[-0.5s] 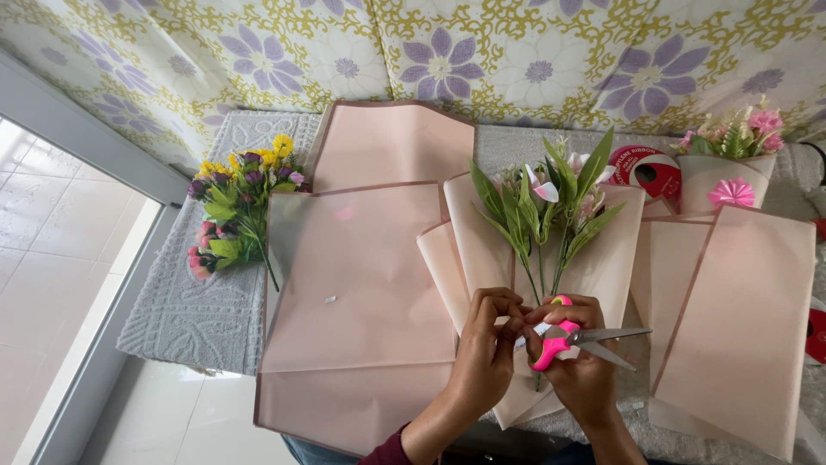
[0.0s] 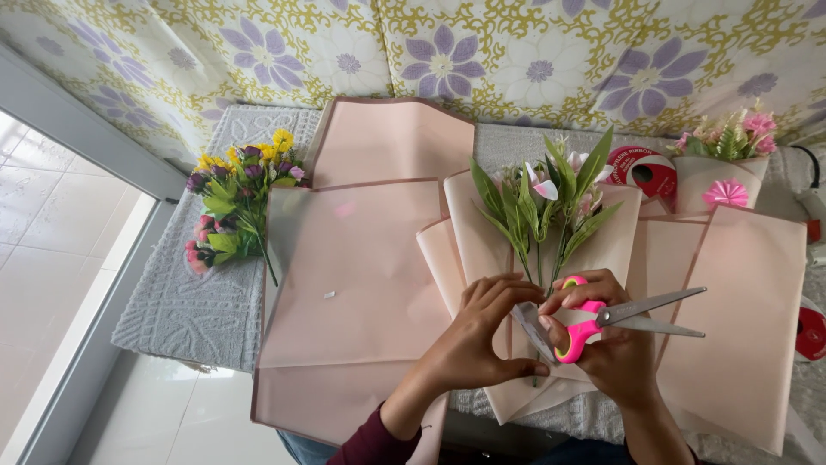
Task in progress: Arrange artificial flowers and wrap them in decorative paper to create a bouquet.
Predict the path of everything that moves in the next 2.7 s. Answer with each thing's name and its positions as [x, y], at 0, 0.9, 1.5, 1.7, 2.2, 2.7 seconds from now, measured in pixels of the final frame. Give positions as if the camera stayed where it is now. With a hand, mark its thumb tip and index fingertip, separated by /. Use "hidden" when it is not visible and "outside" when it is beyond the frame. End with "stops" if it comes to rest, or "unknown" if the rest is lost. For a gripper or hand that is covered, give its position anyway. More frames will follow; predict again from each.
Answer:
pink-handled scissors: [601, 318] [620, 286] [601, 350] [584, 367] [576, 367] [476, 303]
roll of tape: [533, 333] [524, 378] [497, 364] [502, 373] [497, 369] [424, 309]
left hand: [549, 375]/[544, 300] [556, 393]/[574, 323] [507, 381]/[522, 302] [513, 390]/[536, 312] [503, 398]/[521, 305] [427, 342]/[365, 263]
right hand: [544, 321]/[564, 308] [567, 315]/[587, 294] [596, 393]/[573, 354] [599, 426]/[581, 383] [582, 415]/[575, 390] [450, 336]/[465, 304]

